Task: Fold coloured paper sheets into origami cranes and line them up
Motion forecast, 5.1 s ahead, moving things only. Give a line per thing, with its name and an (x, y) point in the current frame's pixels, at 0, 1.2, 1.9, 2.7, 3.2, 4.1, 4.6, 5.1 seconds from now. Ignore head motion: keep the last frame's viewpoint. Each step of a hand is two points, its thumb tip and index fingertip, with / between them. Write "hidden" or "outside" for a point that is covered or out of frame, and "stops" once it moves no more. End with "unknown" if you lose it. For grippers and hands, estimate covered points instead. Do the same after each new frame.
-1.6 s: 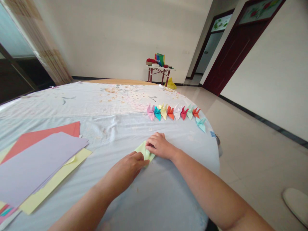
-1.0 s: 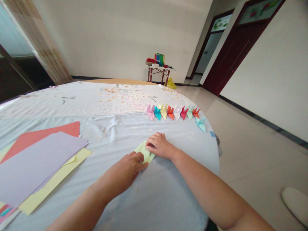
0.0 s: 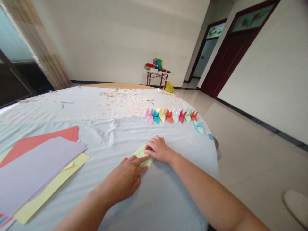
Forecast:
light green folded paper: (143, 155) (145, 156) (144, 156) (144, 156) (145, 156) (143, 157) (141, 160) (139, 160)
left hand: (137, 178)/(150, 175) (136, 177)/(149, 177) (136, 176)/(150, 177) (137, 177)/(148, 178) (137, 177)/(150, 176) (140, 182)/(146, 184) (134, 166)/(140, 159) (135, 161)/(136, 163)
right hand: (145, 152)/(147, 151) (150, 146)/(150, 146) (148, 151)/(151, 151) (147, 154)/(151, 149) (152, 146)/(154, 146) (147, 155)/(151, 148) (143, 158)/(145, 149) (145, 163)/(143, 163)

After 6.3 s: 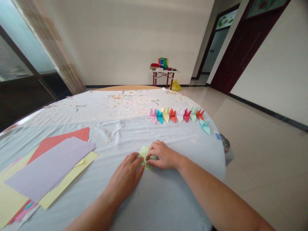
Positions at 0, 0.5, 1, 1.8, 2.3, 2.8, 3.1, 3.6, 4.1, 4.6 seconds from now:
left hand: (143, 167)/(146, 161) (145, 166)/(148, 159) (147, 165)/(148, 160) (151, 171)/(148, 161) (151, 178)/(147, 161) (148, 177)/(142, 158) (152, 193)/(148, 166) (154, 191)/(150, 167) (155, 192)/(150, 168) (152, 185)/(147, 168)
right hand: (147, 165)/(147, 161) (150, 162)/(148, 160) (150, 162)/(149, 160) (150, 162)/(148, 159) (150, 162)/(143, 155) (150, 162)/(144, 155) (149, 162)/(143, 154) (145, 159)/(144, 154) (145, 154)/(146, 150) (145, 154)/(146, 150)

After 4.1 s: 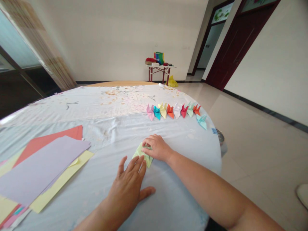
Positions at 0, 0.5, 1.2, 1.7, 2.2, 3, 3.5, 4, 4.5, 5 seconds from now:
left hand: (154, 188)/(148, 165) (151, 181)/(145, 164) (139, 154)/(137, 151) (140, 150)/(138, 150) (141, 145)/(139, 147) (143, 145)/(140, 144) stops
right hand: (143, 151)/(143, 147) (143, 151)/(144, 147) (143, 148)/(144, 145) (145, 148)/(145, 143) (144, 146)/(144, 144) (144, 146)/(144, 144) (144, 145)/(145, 143) (142, 147)/(144, 146) (145, 145)/(143, 143) (145, 144)/(145, 143)

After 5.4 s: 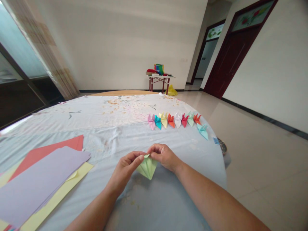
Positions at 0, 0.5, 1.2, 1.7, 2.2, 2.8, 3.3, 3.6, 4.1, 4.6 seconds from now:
light green folded paper: (148, 166) (147, 164) (147, 164) (146, 165) (146, 166) (146, 165) (147, 161) (148, 158) (147, 154) (142, 157)
left hand: (145, 158)/(146, 156) (145, 157)/(143, 153) (144, 156)/(147, 159) (145, 155)/(146, 158) (145, 155)/(146, 157) (143, 155)/(146, 157) (141, 154)/(144, 151) (139, 153)/(137, 145) (147, 162)/(147, 155) (142, 154)/(142, 150)
right hand: (149, 156)/(148, 155) (150, 151)/(147, 152) (149, 154)/(149, 155) (147, 154)/(148, 156) (147, 154)/(147, 156) (147, 153)/(148, 156) (150, 157)/(147, 145) (150, 150)/(149, 150) (151, 148)/(149, 147) (150, 149)/(146, 146)

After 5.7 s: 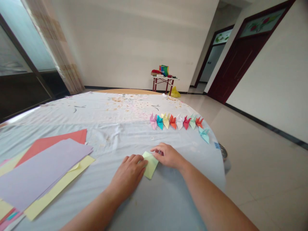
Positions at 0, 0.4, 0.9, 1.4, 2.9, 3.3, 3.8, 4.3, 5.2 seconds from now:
left hand: (145, 168)/(149, 167) (145, 170)/(152, 167) (147, 170)/(150, 170) (147, 176)/(149, 177) (141, 184)/(153, 180) (144, 182)/(153, 183) (143, 183)/(153, 183) (142, 184)/(155, 182) (140, 189)/(152, 191)
right hand: (154, 156)/(150, 153) (162, 161)/(153, 161) (155, 160)/(153, 159) (149, 160)/(149, 159) (148, 161)/(148, 158) (148, 160)/(149, 158) (151, 162)/(153, 157) stops

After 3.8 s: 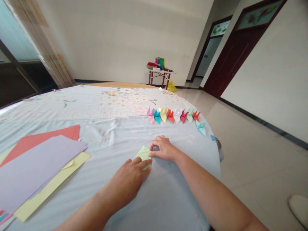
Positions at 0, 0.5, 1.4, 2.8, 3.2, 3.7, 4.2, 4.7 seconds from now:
left hand: (141, 177)/(152, 177) (141, 179)/(154, 176) (139, 183)/(151, 185) (136, 162)/(141, 162) (140, 157)/(139, 158) (142, 157)/(142, 154) (142, 173)/(149, 162) (140, 181)/(150, 166)
right hand: (149, 157)/(151, 151) (147, 156)/(151, 150) (147, 156)/(152, 151) (144, 168)/(146, 165) (146, 166)/(146, 164) (146, 167)/(145, 162) (147, 163)/(145, 162) (150, 166)/(144, 161)

